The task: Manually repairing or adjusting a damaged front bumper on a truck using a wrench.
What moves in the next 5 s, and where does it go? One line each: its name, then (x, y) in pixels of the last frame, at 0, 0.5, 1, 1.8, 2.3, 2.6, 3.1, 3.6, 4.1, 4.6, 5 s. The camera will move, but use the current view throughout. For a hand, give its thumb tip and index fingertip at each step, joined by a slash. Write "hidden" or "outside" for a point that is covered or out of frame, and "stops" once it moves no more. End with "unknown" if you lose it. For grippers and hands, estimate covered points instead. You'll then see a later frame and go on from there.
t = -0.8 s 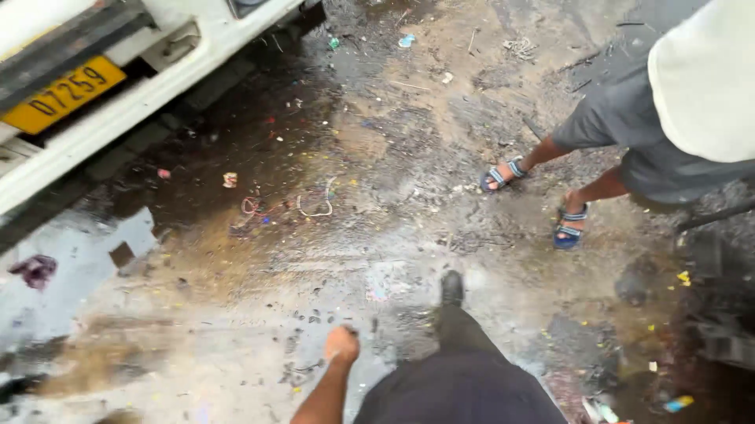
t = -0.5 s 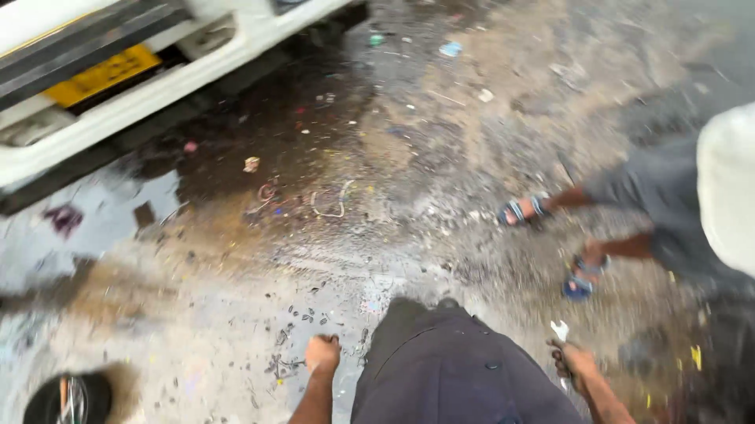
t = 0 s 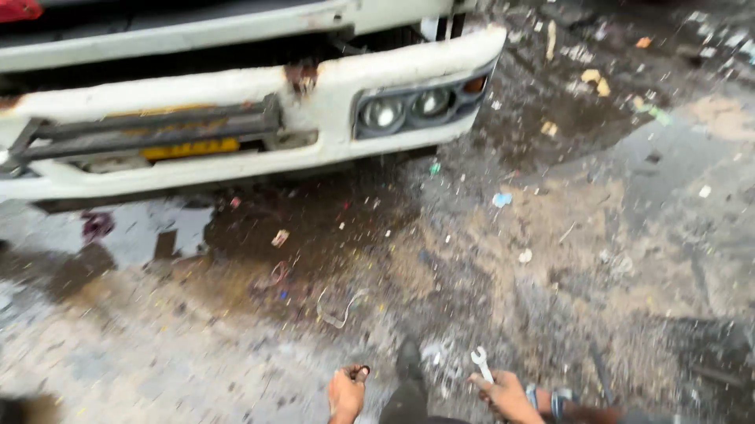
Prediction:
silver open-end wrench: (485, 372) (497, 233) (498, 115) (474, 8) (473, 8) (473, 7) (475, 6) (477, 16) stops
small dark bolt: (363, 372) (440, 204) (473, 112) hidden hidden hidden hidden hidden hidden hidden hidden
left hand: (365, 368)/(362, 368) (445, 206)/(441, 203) (482, 109)/(479, 107) (455, 6)/(454, 7) outside outside (442, 15)/(447, 17) (455, 12)/(457, 9) (457, 8)/(455, 8) (455, 1)/(456, 2) (454, 1)/(457, 2)
right hand: (474, 376)/(476, 385) (485, 229)/(479, 239) (488, 110)/(486, 120) outside/(465, 1) (461, 0)/(460, 2) outside outside/(462, 0) (472, 11)/(468, 15) stops

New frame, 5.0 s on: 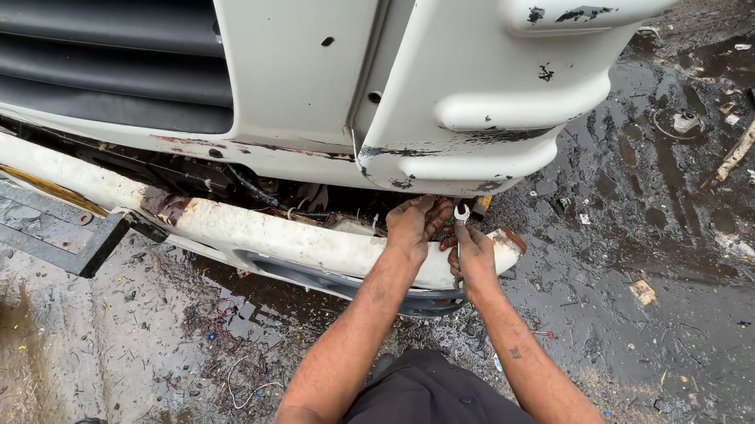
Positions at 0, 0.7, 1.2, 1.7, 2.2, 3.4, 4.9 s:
left hand: (429, 195)/(434, 198) (440, 201)/(433, 195) (438, 206)/(432, 207) (448, 200)/(438, 205) (436, 208)/(428, 207) (439, 205)/(431, 208) (433, 193)/(446, 204)

